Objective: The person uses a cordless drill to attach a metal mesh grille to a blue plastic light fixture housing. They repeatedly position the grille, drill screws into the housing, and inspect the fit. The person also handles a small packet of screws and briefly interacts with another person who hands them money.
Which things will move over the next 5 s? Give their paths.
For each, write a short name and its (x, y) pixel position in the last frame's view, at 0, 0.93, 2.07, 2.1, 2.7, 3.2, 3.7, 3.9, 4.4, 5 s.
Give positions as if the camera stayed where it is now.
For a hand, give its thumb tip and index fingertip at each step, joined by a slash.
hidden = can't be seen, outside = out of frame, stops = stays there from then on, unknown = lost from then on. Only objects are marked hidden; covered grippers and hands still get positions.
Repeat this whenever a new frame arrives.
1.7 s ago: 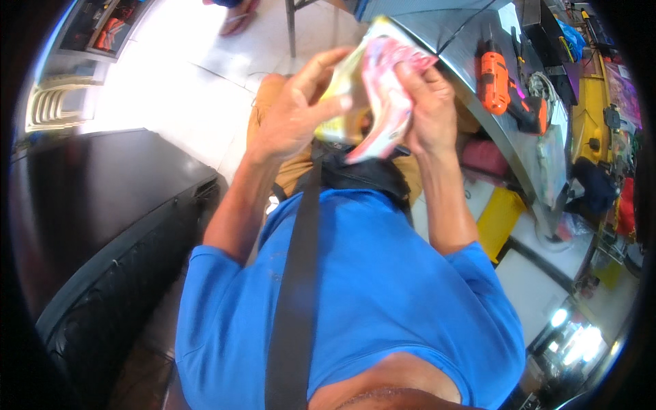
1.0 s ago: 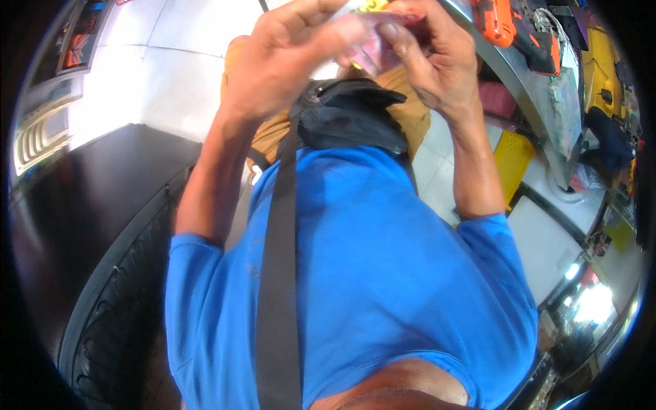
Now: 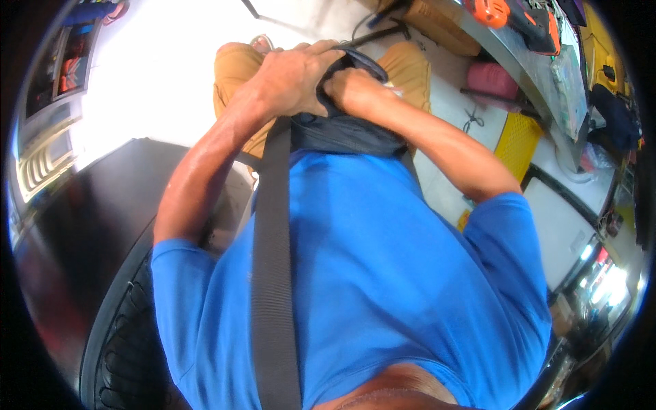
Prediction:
orange and black cordless drill: (502, 13) (502, 13) (502, 13) (502, 13) outside (398, 44) (392, 42) (391, 43) (391, 40) (395, 35)
left hand: (317, 107)/(337, 49) (323, 63)/(315, 31) outside outside outside outside outside outside stops
right hand: (331, 94)/(332, 93) (317, 100)/(307, 90) outside outside (502, 13)/outside (362, 59)/(366, 40) (356, 56)/(357, 48) (356, 53)/(358, 38) (359, 47)/(364, 8) (354, 53)/(347, 27)

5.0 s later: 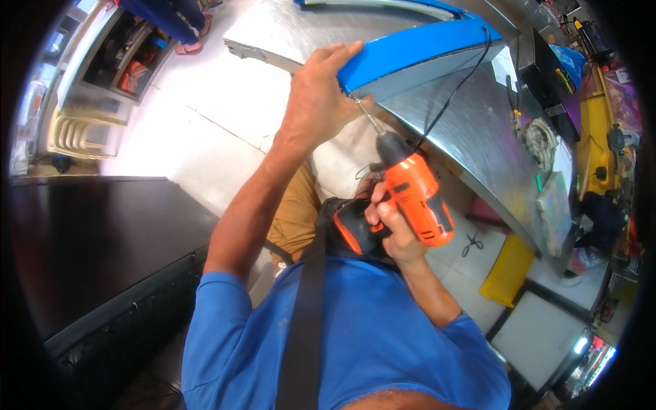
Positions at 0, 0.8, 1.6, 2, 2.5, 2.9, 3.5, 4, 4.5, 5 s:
orange and black cordless drill: (412, 197) (416, 195) (487, 148) stops
long blue housing: (413, 54) (412, 54) (415, 56) (408, 61) (402, 52) (408, 51) (412, 57) (416, 54) (400, 65) (400, 65)
gray ribbed grille panel: (427, 69) (427, 69) (427, 69) (427, 69) (427, 69) (419, 70) (423, 76) (426, 79) (429, 91) (442, 112)
left hand: (364, 97)/(360, 44) (352, 106)/(367, 90) (357, 101)/(361, 94) (317, 103)/(324, 100) (310, 76)/(324, 65) (346, 53)/(361, 50) (339, 61)/(350, 61) (344, 60)/(353, 60) (299, 113)/(308, 114) (374, 172)/(374, 151)
right hand: (381, 207)/(382, 185) (386, 207)/(385, 182) (486, 167)/(499, 120) (385, 141)/(380, 142) (361, 88)/(367, 101) (374, 87)/(372, 94) (375, 93)/(370, 99) (380, 103)/(377, 108) (396, 126)/(392, 122) (410, 154)/(389, 131)

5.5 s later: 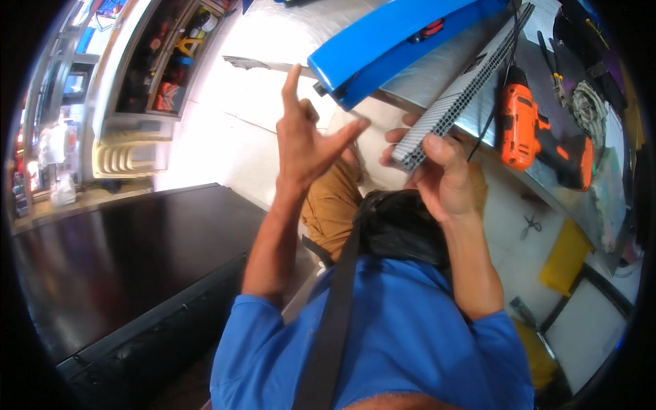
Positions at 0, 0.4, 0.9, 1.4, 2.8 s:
long blue housing: (397, 43) (386, 36) (383, 8) (383, 6) (369, 49)
gray ribbed grille panel: (466, 87) (462, 98) (453, 62) (449, 43) (473, 87)
left hand: (366, 121)/(300, 68) (323, 71)/(296, 62) (285, 27)/(269, 37) (286, 26)/(267, 36) (392, 147)/(384, 129)
right hand: (428, 135)/(404, 122) (429, 142)/(399, 132) (463, 73)/(380, 86) (464, 44)/(363, 53) (477, 129)/(431, 79)

